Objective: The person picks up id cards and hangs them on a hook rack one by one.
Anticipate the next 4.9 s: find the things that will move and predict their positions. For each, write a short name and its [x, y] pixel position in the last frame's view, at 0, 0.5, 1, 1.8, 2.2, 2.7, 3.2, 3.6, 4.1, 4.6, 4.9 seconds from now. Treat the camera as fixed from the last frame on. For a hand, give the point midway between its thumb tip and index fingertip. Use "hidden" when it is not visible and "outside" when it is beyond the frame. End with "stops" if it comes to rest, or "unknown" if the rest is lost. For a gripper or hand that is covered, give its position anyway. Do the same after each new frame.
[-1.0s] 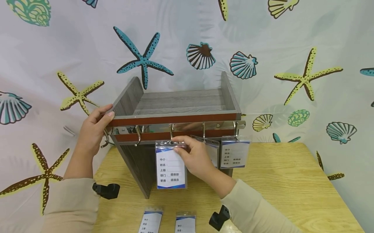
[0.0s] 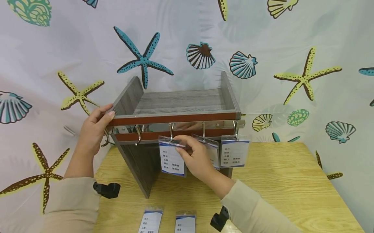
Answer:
right hand: [167, 140] [174, 147] [179, 161] [183, 182] [181, 192] [181, 202] [180, 206] [179, 209] [181, 214] [183, 213] [183, 212]

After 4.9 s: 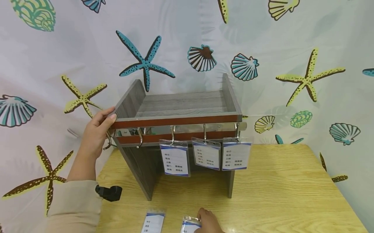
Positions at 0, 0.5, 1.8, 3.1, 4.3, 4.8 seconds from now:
blue and white ID card: [190, 226] [191, 226] [177, 210] [152, 175] [139, 169] [137, 170]
right hand: [185, 214] [186, 206] [174, 185] [151, 153] [137, 144] [135, 144]

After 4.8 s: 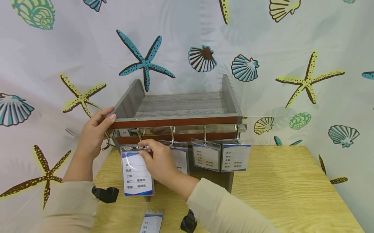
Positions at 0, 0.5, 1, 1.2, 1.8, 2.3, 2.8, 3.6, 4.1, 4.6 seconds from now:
blue and white ID card: [137, 171] [139, 170] [140, 168] [142, 166] [142, 160] [142, 156] stops
left hand: [113, 112] [113, 111] [113, 112] [114, 112] [113, 112] [113, 111] [101, 110] [105, 154] [122, 171] [133, 187]
right hand: [135, 144] [134, 145] [136, 145] [138, 144] [137, 144] [140, 144] [141, 143] [186, 132] [216, 121] [224, 114]

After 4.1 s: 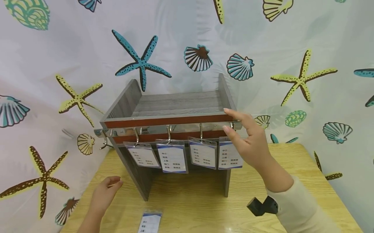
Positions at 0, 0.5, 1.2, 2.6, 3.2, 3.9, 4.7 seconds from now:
blue and white ID card: [150, 223] [150, 223] [150, 223] [152, 219] [151, 220] [148, 216] [143, 204]
left hand: [119, 171] [131, 187] [139, 202] [144, 209] [140, 205] [136, 196] [133, 177]
right hand: [212, 119] [220, 112] [214, 112] stops

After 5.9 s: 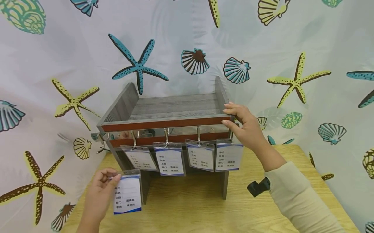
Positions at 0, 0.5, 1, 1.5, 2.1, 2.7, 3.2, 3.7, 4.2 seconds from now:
blue and white ID card: [127, 192] [119, 185] [110, 176] [108, 173] [103, 176] [107, 173] [110, 168] [110, 164] [109, 162]
left hand: [116, 168] [108, 162] [97, 153] [94, 149] [94, 149] [95, 149] [98, 148] [96, 146] [92, 145]

